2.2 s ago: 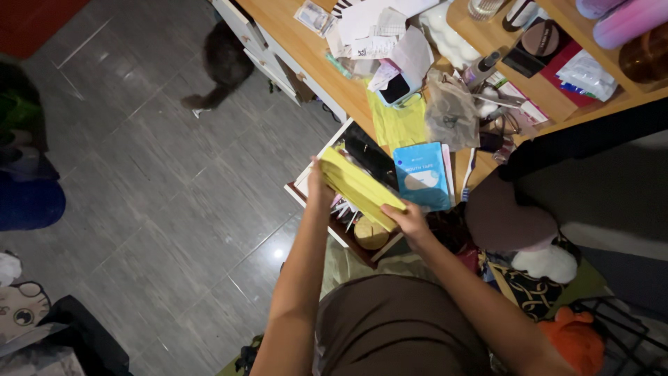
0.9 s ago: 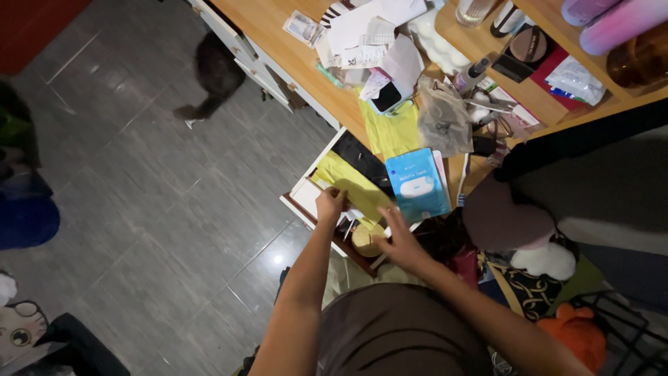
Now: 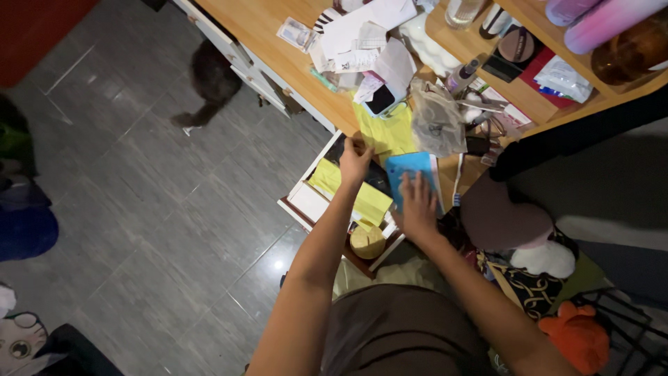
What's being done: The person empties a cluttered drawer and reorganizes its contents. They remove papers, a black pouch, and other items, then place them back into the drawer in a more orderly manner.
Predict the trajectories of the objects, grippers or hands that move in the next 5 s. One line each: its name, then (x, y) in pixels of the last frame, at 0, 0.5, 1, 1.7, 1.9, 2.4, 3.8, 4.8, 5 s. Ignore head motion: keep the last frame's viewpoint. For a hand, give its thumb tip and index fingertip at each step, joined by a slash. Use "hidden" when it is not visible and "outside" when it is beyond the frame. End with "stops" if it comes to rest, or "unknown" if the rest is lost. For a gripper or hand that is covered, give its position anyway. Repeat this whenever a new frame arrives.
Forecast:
large yellow paper sheet: (357, 193) (357, 193) (351, 193) (359, 184) (363, 212) (368, 219) (388, 206) (377, 180) (379, 183)
blue packet: (413, 180) (416, 179) (418, 180) (451, 260) stops
left hand: (373, 148)/(360, 143) (377, 147)/(367, 145) (347, 195)/(337, 197) (358, 191)/(351, 188) (356, 189)/(352, 186) (366, 201)/(364, 192) (373, 183)/(370, 174) (316, 170)/(314, 166) (311, 170)/(311, 167)
right hand: (392, 211)/(408, 173) (399, 189)/(415, 163) (397, 200)/(411, 166) (370, 222)/(371, 191) (374, 201)/(378, 198) (383, 193)/(383, 185) (410, 156)/(407, 152) (451, 156)/(449, 158) (455, 159)/(453, 161)

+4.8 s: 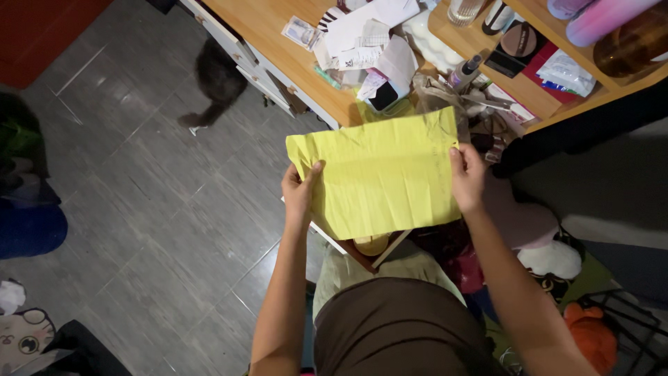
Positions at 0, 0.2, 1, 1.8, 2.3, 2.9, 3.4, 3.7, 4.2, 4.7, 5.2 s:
large yellow paper sheet: (378, 173) (380, 177) (387, 192) (390, 194) (387, 178) (379, 131) (395, 168) (392, 173) (398, 169) (395, 176) (390, 162)
left hand: (318, 164)/(316, 160) (313, 164)/(313, 161) (309, 168)/(311, 173) (305, 162)/(311, 167) (296, 166)/(301, 170) (320, 184)/(324, 181) (335, 196)/(340, 194) (363, 222)/(355, 215) (358, 217)/(353, 205) (344, 211)/(344, 205) (337, 192)/(334, 184)
right hand: (453, 151)/(451, 154) (456, 154)/(455, 156) (459, 147)/(457, 152) (461, 148)/(461, 151) (459, 152)/(464, 151) (451, 167)/(442, 166) (444, 169)/(443, 166) (436, 173)/(438, 169) (453, 167)/(454, 165) (455, 173)/(454, 169) (449, 168)/(456, 158)

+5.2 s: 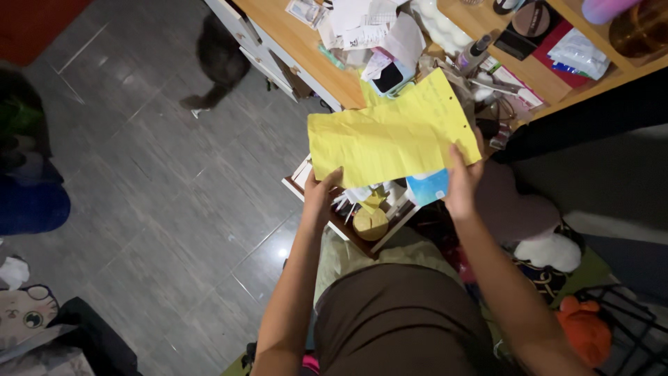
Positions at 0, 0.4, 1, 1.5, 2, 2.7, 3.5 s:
large yellow paper sheet: (395, 136) (447, 132) (458, 107) (461, 99) stops
stack of white and yellow papers: (362, 194) (362, 194) (351, 162) (338, 154) (383, 131) (420, 121) (425, 44)
left hand: (339, 172)/(335, 164) (368, 206)/(366, 206) (357, 180)/(351, 183) (332, 174)/(331, 174) (373, 152)/(374, 147) (395, 149)/(393, 136) (352, 171)/(358, 160)
right hand: (453, 149)/(460, 139) (449, 161)/(460, 149) (466, 148)/(473, 148) (483, 169)/(495, 161) (422, 137)/(416, 127) (425, 147)/(456, 111) (422, 144)/(416, 132)

